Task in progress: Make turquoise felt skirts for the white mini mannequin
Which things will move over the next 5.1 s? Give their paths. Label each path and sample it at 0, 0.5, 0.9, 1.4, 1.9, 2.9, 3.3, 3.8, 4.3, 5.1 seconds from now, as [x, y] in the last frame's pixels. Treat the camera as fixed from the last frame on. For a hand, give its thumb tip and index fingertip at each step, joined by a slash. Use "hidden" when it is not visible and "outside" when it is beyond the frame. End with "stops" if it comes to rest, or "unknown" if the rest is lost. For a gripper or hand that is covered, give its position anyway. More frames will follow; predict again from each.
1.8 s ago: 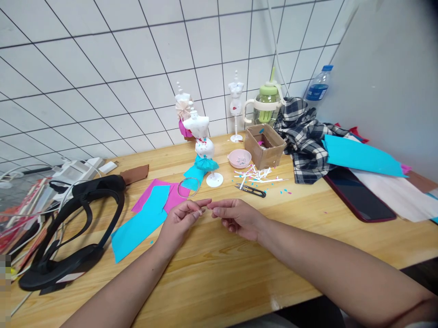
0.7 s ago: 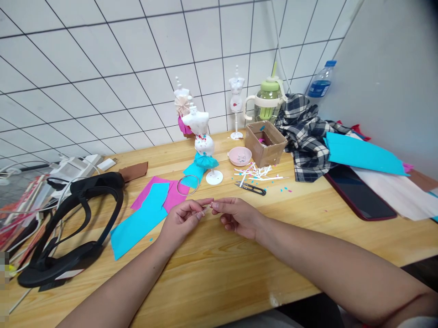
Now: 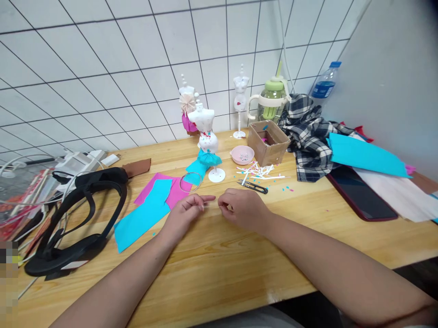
thin tape roll ring: [190, 183] [190, 183] [190, 183] [190, 183] [190, 183] [190, 183] [190, 183] [190, 183] [182, 181] [166, 177]
thin white tape backing strip: [213, 204] [211, 209] [210, 214] [215, 220] [235, 190] [240, 172] hidden hidden hidden hidden
left hand: [204, 207]/[203, 211] [207, 217]/[210, 218] [208, 215]/[210, 218] [205, 225]/[209, 223] [223, 225]/[223, 215] [194, 191]/[197, 187] [159, 201]/[154, 197] [154, 198]/[154, 197] [193, 193]/[192, 186] [174, 183]/[173, 181]
right hand: [225, 207]/[222, 209] [220, 211]/[213, 199] [212, 216]/[211, 215] [217, 221]/[216, 219] [238, 192]/[237, 190] [247, 175]/[242, 175] [240, 184]/[235, 185] [237, 188]/[233, 189] [236, 188]/[232, 189] [222, 215]/[215, 210]

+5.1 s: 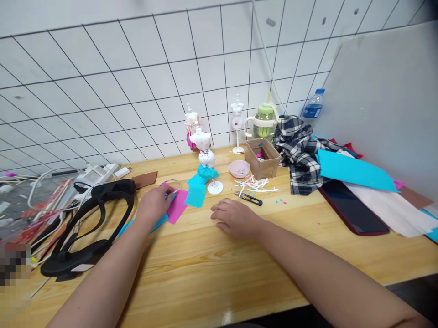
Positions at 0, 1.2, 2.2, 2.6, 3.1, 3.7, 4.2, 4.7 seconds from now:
small turquoise felt piece: [196, 195] [213, 207] [216, 207] [216, 208] [213, 207] [217, 214] stops
left hand: [177, 193]/[175, 192] [214, 225]/[216, 220] [210, 222]/[212, 226] [210, 222]/[211, 225] [211, 222]/[212, 224] [209, 218]/[215, 209] [214, 226]/[215, 224] [211, 222]/[216, 224]
right hand: [218, 224]/[212, 219] [219, 224]/[220, 222] [220, 219]/[222, 222] [221, 219]/[223, 222] [219, 227]/[221, 220] [222, 217]/[218, 210] [221, 217]/[218, 210] [220, 224]/[220, 216]

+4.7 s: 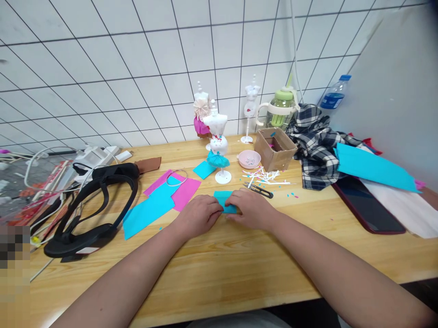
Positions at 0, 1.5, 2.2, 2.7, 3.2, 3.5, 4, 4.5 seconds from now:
small turquoise felt piece: [224, 200] [225, 202] [225, 205] [222, 203] [222, 200] [224, 204] [220, 204] [219, 193]
left hand: [220, 212]/[224, 214] [221, 210]/[223, 210] [218, 207]/[225, 200] [221, 208]/[221, 201] [222, 206]/[218, 205] [223, 208]/[220, 211] [222, 201]/[220, 203] [223, 198]/[224, 195]
right hand: [229, 214]/[228, 207] [232, 205]/[230, 198] [231, 207]/[226, 200] [228, 204]/[227, 197] [228, 206]/[224, 195] [226, 208]/[221, 199] [227, 205]/[223, 201] [226, 197]/[227, 191]

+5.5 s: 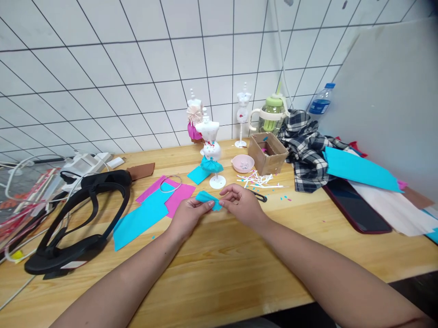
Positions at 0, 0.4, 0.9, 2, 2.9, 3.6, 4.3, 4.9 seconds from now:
small turquoise felt piece: [209, 200] [199, 193] [199, 193] [197, 194] [202, 197] [203, 197] stops
black thread snips: [259, 197] [249, 192] hidden [248, 181] [214, 226] [214, 225] [214, 213] [215, 213]
left hand: [214, 202]/[214, 203] [205, 195]/[204, 196] [204, 196]/[201, 197] [204, 194]/[201, 196] [208, 197]/[206, 204] [208, 197]/[207, 202] [209, 200]/[210, 201] [211, 201]/[211, 201]
right hand: [222, 201]/[223, 195] [252, 196]/[258, 194] [278, 189]/[277, 188] [249, 188]/[245, 185] [208, 218]/[209, 222] [208, 217]/[210, 223] [217, 213]/[222, 224] [217, 210]/[222, 224]

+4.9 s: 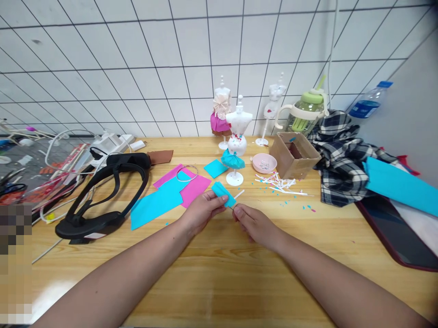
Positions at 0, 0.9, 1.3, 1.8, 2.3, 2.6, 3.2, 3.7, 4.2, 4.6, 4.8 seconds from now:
black thread snips: [233, 210] [235, 212] [235, 212] [233, 210] [234, 211] [234, 212] [243, 211] [245, 205] [229, 208] stops
left hand: [229, 197]/[229, 198] [231, 200]/[231, 201] [231, 200]/[231, 200] [230, 198]/[229, 199] [231, 200]/[231, 200] [232, 201]/[231, 200] [228, 195]/[226, 196] [230, 196]/[229, 197] [224, 190]/[221, 192] [226, 192]/[223, 195] [227, 193]/[225, 196]
right hand: [235, 208]/[237, 223] [232, 210]/[239, 223] [232, 210]/[239, 224] [233, 210]/[236, 224] [234, 209]/[238, 223] [234, 210]/[240, 223] [229, 217]/[235, 222] [232, 212]/[234, 213] [228, 210]/[232, 219] [225, 208]/[225, 215] [227, 207]/[226, 215]

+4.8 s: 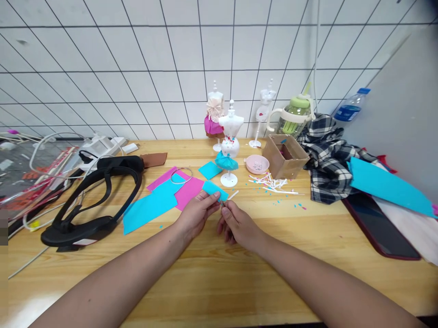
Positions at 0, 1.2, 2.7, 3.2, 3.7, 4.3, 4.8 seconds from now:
left hand: [221, 193]/[219, 196] [219, 192]/[217, 193] [225, 199]/[224, 200] [225, 201]/[225, 201] [220, 193]/[218, 195] [223, 194]/[222, 197] [223, 194]/[223, 197]
right hand: [221, 207]/[221, 215] [226, 209]/[228, 221] [228, 208]/[232, 219] [228, 209]/[234, 220] [228, 207]/[229, 218] [225, 208]/[222, 213] [225, 208]/[223, 215]

